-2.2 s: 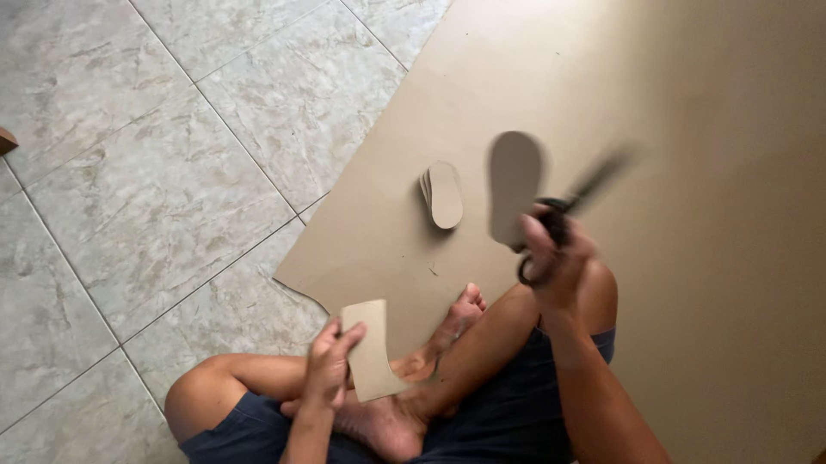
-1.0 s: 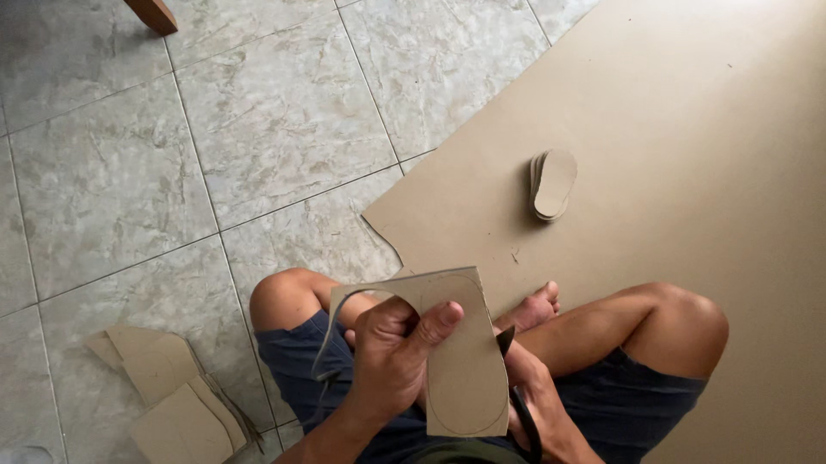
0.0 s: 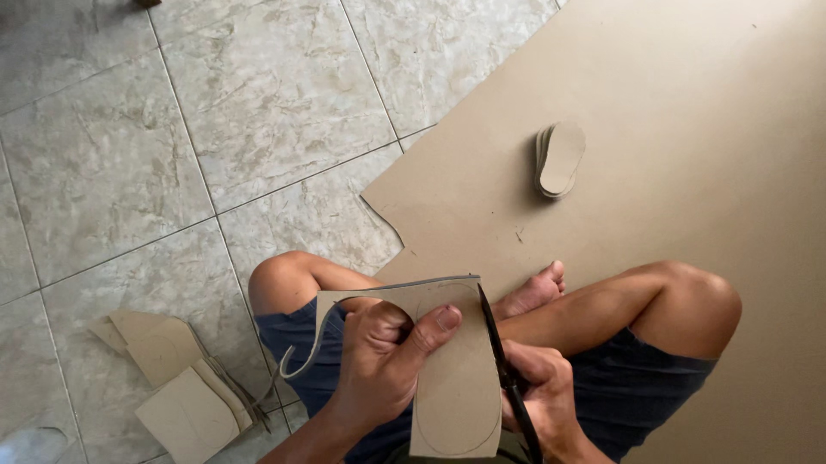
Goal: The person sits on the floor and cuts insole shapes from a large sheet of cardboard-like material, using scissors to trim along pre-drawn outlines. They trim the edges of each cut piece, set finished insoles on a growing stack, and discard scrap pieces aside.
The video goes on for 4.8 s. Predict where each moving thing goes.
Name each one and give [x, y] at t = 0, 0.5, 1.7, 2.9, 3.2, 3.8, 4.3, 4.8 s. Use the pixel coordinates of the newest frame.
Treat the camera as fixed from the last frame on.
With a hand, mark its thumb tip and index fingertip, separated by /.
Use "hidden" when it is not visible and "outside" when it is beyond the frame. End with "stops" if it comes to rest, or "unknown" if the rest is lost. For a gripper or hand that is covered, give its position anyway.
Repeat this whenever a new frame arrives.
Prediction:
black scissors: [503, 365] [484, 375] [440, 376] [445, 392] [437, 385] [422, 377] [412, 383] [415, 386]
dark-backed cardboard insole piece: [457, 370] [427, 401] [327, 392] [341, 362] [334, 353] [315, 325] [314, 310] [334, 317]
thin curly scrap strip: [311, 351] [289, 364] [274, 273] [379, 229] [400, 221] [439, 229] [484, 285] [530, 310]
left hand: [451, 315]/[462, 324] [439, 346]/[442, 360] [372, 354]/[355, 367] [385, 356]/[394, 361] [375, 354]/[380, 364] [357, 349]/[356, 360] [341, 350]/[344, 342] [343, 333]/[352, 350]
right hand: [476, 383]/[478, 360] [466, 393]/[457, 357] [421, 417]/[426, 395] [432, 426]/[424, 380] [428, 427]/[418, 378] [412, 428]/[410, 387] [406, 438]/[405, 399] [397, 426]/[400, 366]

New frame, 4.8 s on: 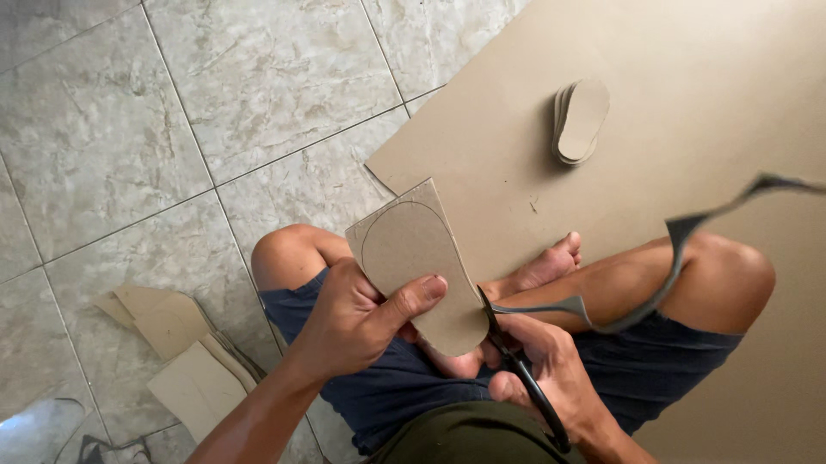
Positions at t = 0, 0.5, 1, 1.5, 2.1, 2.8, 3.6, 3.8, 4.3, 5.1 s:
black scissors: [502, 344] [515, 368] [527, 378] [519, 348] [509, 365] [501, 357] [495, 340] [489, 338] [479, 343] [472, 354]
dark-backed cardboard insole piece: [419, 268] [433, 302] [449, 319] [469, 345] [457, 368] [430, 384] [403, 340] [384, 324] [368, 320] [367, 328]
thin curly scrap strip: [676, 251] [462, 193] [501, 188] [491, 231] [449, 221] [487, 286] [443, 225] [422, 223] [409, 233] [492, 259]
left hand: [434, 285]/[440, 305] [447, 314]/[460, 324] [438, 298]/[449, 311] [458, 320]/[468, 341] [453, 333]/[461, 354] [443, 352]/[454, 358] [438, 322]/[459, 325] [422, 310]/[440, 325] [410, 311]/[424, 324] [402, 337]/[422, 344]
right hand: [496, 387]/[475, 324] [481, 382]/[480, 351] [482, 377]/[490, 349] [487, 378]/[482, 341] [478, 370]/[479, 353] [474, 383]/[473, 356] [489, 385]/[472, 341] [480, 387]/[465, 340] [467, 395]/[458, 350] [463, 405]/[462, 370]

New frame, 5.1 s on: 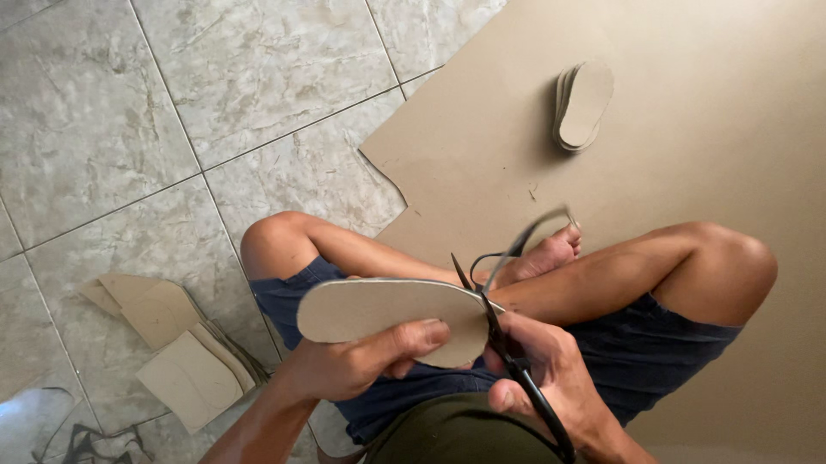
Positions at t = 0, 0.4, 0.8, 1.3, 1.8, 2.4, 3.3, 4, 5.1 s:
black scissors: [502, 343] [489, 345] [494, 353] [524, 318] [537, 312] [526, 323] [537, 315] [542, 342] [623, 197]
dark-backed cardboard insole piece: [394, 316] [385, 304] [382, 302] [461, 315] [463, 299] [463, 291] [500, 315] [482, 336] [592, 128]
thin curly scrap strip: [519, 242] [528, 268] [427, 227] [419, 192] stops
left hand: [433, 326]/[453, 333] [416, 327]/[437, 329] [400, 336]/[449, 305] [445, 309]/[448, 255] [454, 313]/[465, 299] [454, 307]/[466, 294] [501, 318]/[502, 279] [485, 329]/[493, 310] [473, 286]/[480, 281]
right hand: [500, 398]/[487, 359] [500, 414]/[489, 375] [495, 420]/[516, 393] [494, 372]/[480, 340] [506, 341]/[499, 326] [509, 328]/[507, 330] [522, 341]/[500, 349] [517, 358]/[536, 335] [597, 184]/[599, 199]

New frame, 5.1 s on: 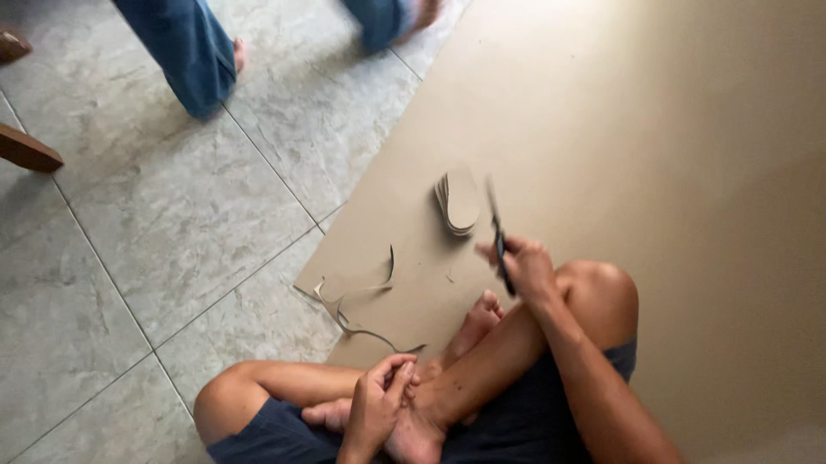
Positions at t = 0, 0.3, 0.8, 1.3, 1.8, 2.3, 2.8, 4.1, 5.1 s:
black scissors: [499, 245] [477, 258] [481, 268] [380, 366] [425, 356] [449, 376] [476, 381] [465, 406] [472, 399]
thin curly scrap strip: [346, 296] [346, 296] [271, 328] outside outside hidden hidden hidden hidden
cardboard piece with two insole outlines: outside outside outside outside outside [295, 317] [382, 289] [379, 331] [409, 360]
left hand: [413, 360]/[421, 353] [381, 307]/[370, 284] [239, 343]/[235, 342] outside outside [325, 342]/[336, 339] [407, 345]/[420, 360] [394, 380]/[405, 393] [411, 383]/[426, 410]
right hand: [475, 242]/[485, 252] [459, 273]/[484, 270] [463, 280]/[470, 280] [375, 396]/[372, 370] [412, 388]/[418, 377] [448, 389]/[456, 409] [487, 419]/[456, 385] [449, 430]/[448, 407] [471, 430]/[457, 396]

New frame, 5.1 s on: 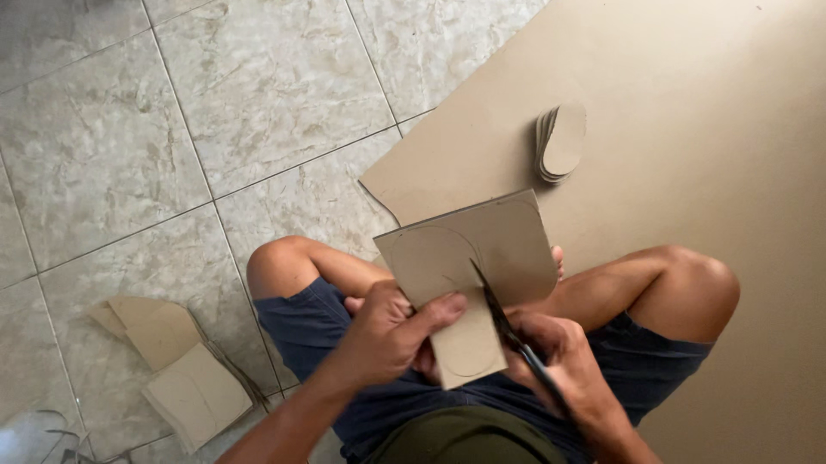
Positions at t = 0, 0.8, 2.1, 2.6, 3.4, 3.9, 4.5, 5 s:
cardboard piece with two insole outlines: [467, 277] [468, 307] [432, 352] [422, 367] [400, 333] [397, 329] [386, 306] [384, 294]
left hand: [465, 299]/[469, 330] [441, 299]/[451, 316] [439, 314]/[447, 329] [442, 333]/[464, 330] [463, 302]/[487, 267] [453, 315]/[459, 330] [436, 310]/[457, 331] [433, 316]/[448, 326]
right hand: [500, 362]/[491, 327] [482, 369]/[489, 348] [480, 369]/[478, 346] [483, 375]/[494, 355] [492, 368]/[475, 318] [505, 382]/[484, 334] [485, 386]/[476, 353] [497, 389]/[477, 353]

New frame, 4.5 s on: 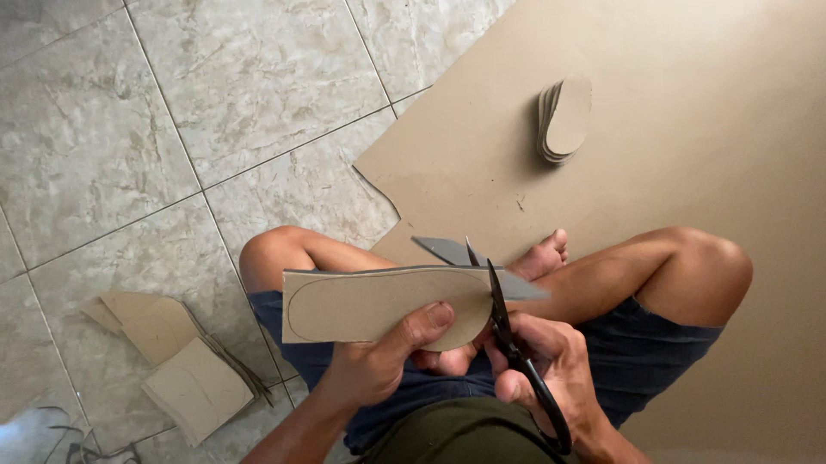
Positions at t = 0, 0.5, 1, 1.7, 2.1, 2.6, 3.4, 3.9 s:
black scissors: [503, 333] [503, 337] [500, 339] [501, 365] [502, 365] [517, 377] [520, 359] [516, 361]
cardboard piece with two insole outlines: [387, 305] [384, 293] [387, 268] [411, 293] [414, 302] [440, 320] [466, 348] [472, 370]
left hand: [442, 309]/[464, 330] [438, 316]/[454, 325] [402, 279]/[412, 276] [424, 305]/[434, 308] [426, 307]/[438, 309] [452, 318]/[468, 322] [446, 303]/[451, 311] [453, 318]/[464, 307]
right hand: [496, 387]/[483, 348] [509, 394]/[485, 349] [491, 397]/[483, 347] [496, 419]/[474, 351] [481, 401]/[493, 383] [488, 383]/[496, 374] [485, 389]/[501, 363] [479, 392]/[486, 355]

